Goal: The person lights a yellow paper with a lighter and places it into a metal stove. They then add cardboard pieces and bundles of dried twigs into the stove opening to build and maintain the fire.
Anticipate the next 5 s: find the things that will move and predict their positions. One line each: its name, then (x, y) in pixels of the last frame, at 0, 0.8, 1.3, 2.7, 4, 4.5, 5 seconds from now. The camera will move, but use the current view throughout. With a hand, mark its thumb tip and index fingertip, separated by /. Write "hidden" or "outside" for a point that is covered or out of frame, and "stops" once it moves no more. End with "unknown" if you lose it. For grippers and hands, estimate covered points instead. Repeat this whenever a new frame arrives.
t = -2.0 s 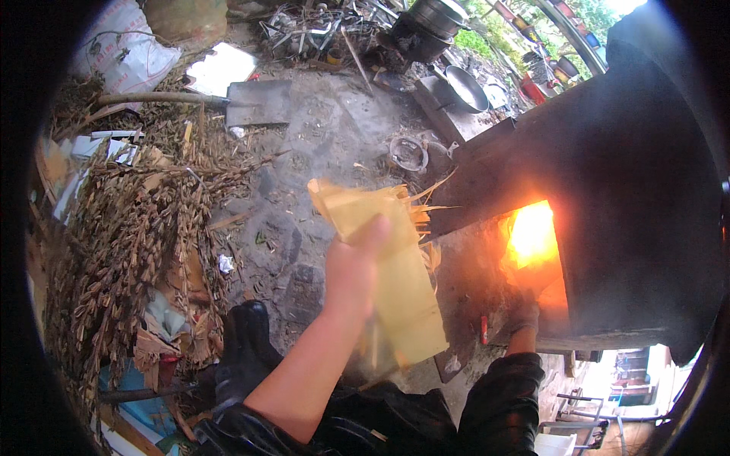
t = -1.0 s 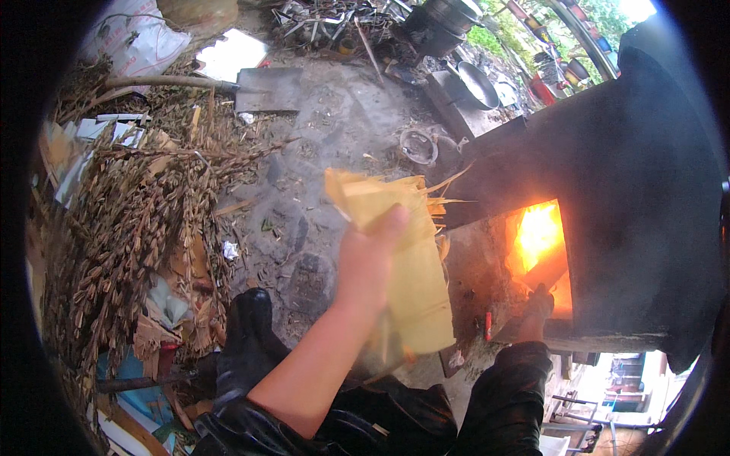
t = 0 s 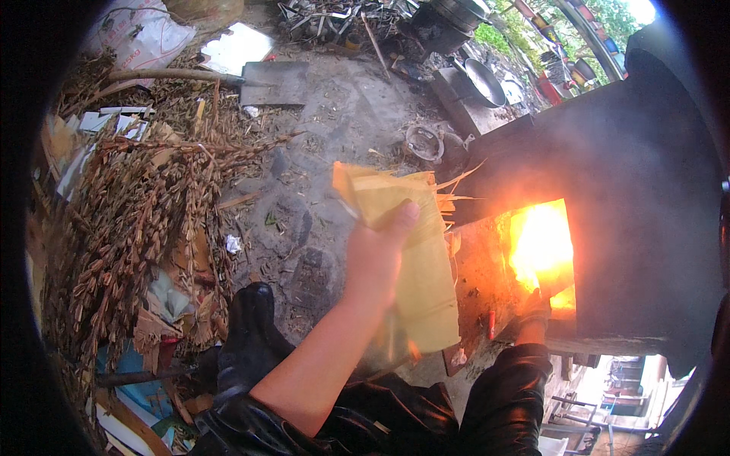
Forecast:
yellow splintered board piece: (413, 258) (415, 259) (414, 259) (410, 280) (511, 283) hidden hidden
thin brown board strip: (554, 279) (550, 257) hidden hidden hidden hidden hidden
left hand: (413, 207)/(406, 200) (416, 206)/(405, 200) (417, 205)/(407, 200) (404, 216)/(397, 205) (423, 262)/(421, 254) (431, 248)/(432, 246) (431, 296)/(422, 262)
right hand: (534, 286)/(532, 292) (522, 280)/(519, 288) (518, 278)/(516, 286) (483, 295)/(486, 274) (526, 278)/(522, 279) (438, 299)/(439, 278) (394, 407)/(398, 383)

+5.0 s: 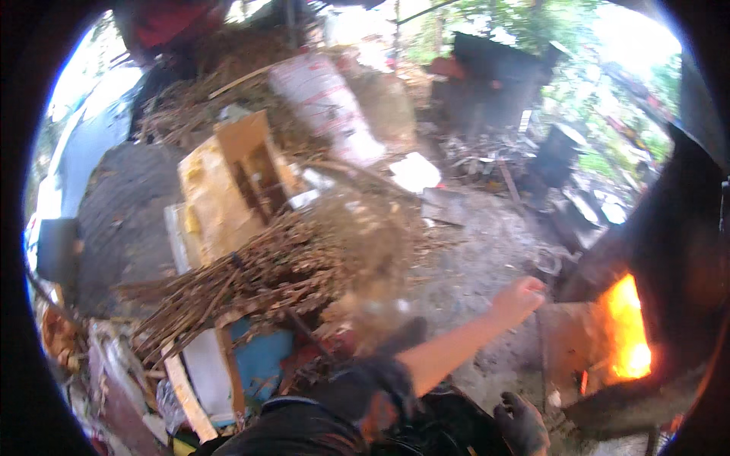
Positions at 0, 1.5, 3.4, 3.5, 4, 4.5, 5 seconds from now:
thick tied bundle of dried stalks: (268, 274) (262, 248) (506, 328) (504, 325) (497, 327) (537, 317) (538, 324)
left hand: (540, 299)/(537, 287) (228, 255)/(223, 225) (459, 326)/(470, 303) (450, 325)/(461, 298) (439, 343)/(458, 304) (507, 329)/(523, 295) (505, 338)/(526, 306)
right hand: (502, 408)/(507, 398) (501, 422)/(503, 415) (517, 365)/(509, 356) (504, 360)/(492, 353) (475, 362)/(466, 351) (533, 346)/(539, 347) (547, 346)/(551, 340)

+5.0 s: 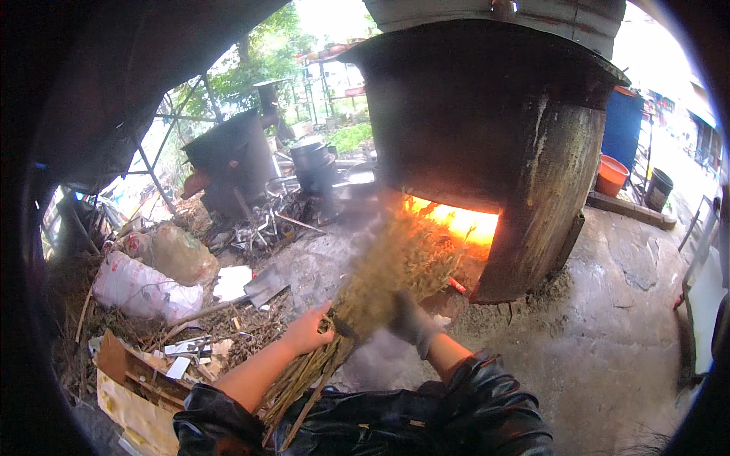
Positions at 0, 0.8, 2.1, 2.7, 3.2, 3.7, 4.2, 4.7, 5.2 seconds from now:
red lighter: (456, 285) (456, 285) (456, 285) (453, 283) (451, 281) (480, 265) (479, 261) (472, 252) (456, 293)
thick tied bundle of dried stalks: (367, 296) (380, 304) (379, 275) (391, 262) (408, 269) (440, 261) (434, 279) (434, 279) (427, 275)
left hand: (333, 335)/(328, 302) (345, 348)/(342, 316) (341, 298)/(345, 275) (362, 280)/(364, 264) (393, 274)/(392, 259) (438, 259)/(424, 243) (432, 321)/(410, 287) (438, 364)/(413, 317) (404, 350)/(381, 310)
right hand: (398, 299)/(389, 294) (390, 317)/(378, 306) (422, 258)/(412, 273) (439, 249)/(428, 251) (458, 286)/(459, 283) (482, 271)/(488, 271) (484, 262)/(486, 268) (483, 257)/(482, 258) (472, 298)/(469, 297)

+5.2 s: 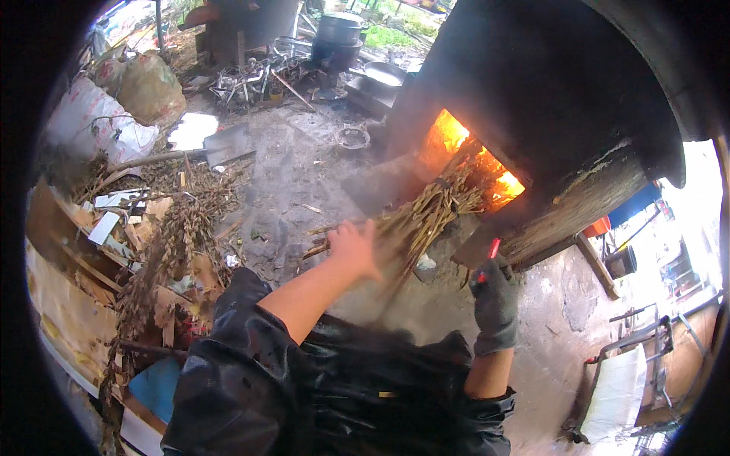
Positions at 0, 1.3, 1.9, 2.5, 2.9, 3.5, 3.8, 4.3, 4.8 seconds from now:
red lighter: (492, 253) (454, 246) stops
thick tied bundle of dried stalks: (431, 207) (461, 216) stops
left hand: (376, 277)/(366, 221) (419, 262)/(417, 248) (421, 255)/(421, 245) (429, 260)/(419, 245) (440, 268)/(425, 245) (441, 275)/(426, 239) (437, 273)/(423, 238) stops
right hand: (492, 262)/(486, 259) (461, 260)/(459, 251) stops

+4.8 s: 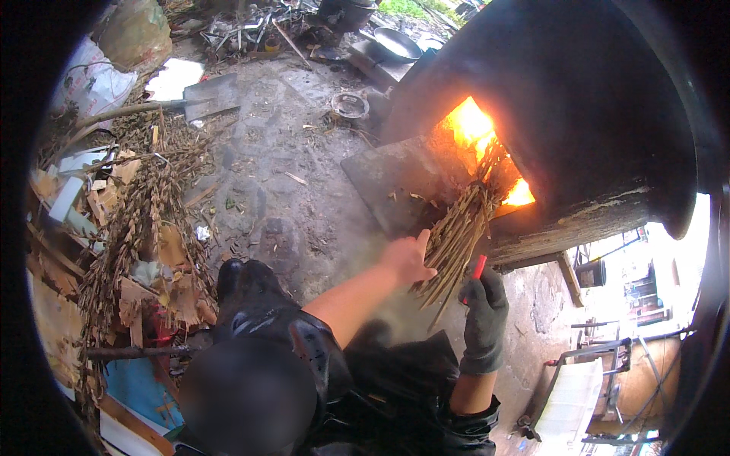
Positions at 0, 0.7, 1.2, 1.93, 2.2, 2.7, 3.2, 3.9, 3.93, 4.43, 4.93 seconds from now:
red lighter: (478, 270) (478, 271) (479, 270) (479, 271) (479, 271) (477, 271) (477, 270) (524, 367) (524, 384) outside hidden
thick tied bundle of dried stalks: (469, 217) (469, 216) (468, 216) (469, 215) (468, 215) (468, 215) (469, 216) (458, 235) stops
left hand: (431, 273)/(423, 233) (431, 273)/(424, 238) (431, 273)/(428, 236) (425, 268)/(431, 241) (423, 266)/(430, 241) (425, 267)/(431, 242) (435, 271)/(430, 242) (476, 314)/(491, 312) (477, 323)/(492, 323) (445, 404)/(454, 406) (456, 335)/(459, 331)
right hand: (473, 283)/(474, 269) (472, 283)/(474, 270) (474, 282)/(474, 270) (473, 283)/(475, 268) (475, 282)/(474, 270) (471, 284)/(473, 268) (470, 283)/(472, 268) (520, 373)/(521, 366) (518, 391)/(518, 384) outside outside

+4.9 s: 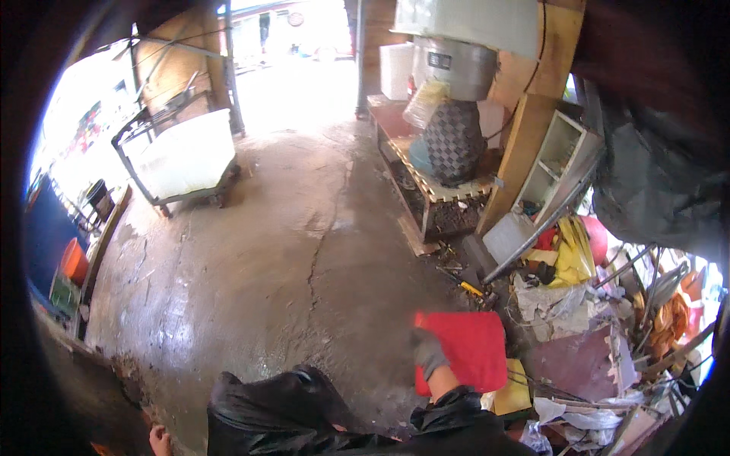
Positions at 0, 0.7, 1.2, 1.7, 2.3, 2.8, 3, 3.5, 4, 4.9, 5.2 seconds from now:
left hand: (165, 430)/(163, 424) (172, 411)/(167, 402) outside outside unknown
right hand: (411, 336)/(407, 334) (493, 244)/(486, 243) (315, 360)/(310, 361) (165, 424)/(163, 414) unknown

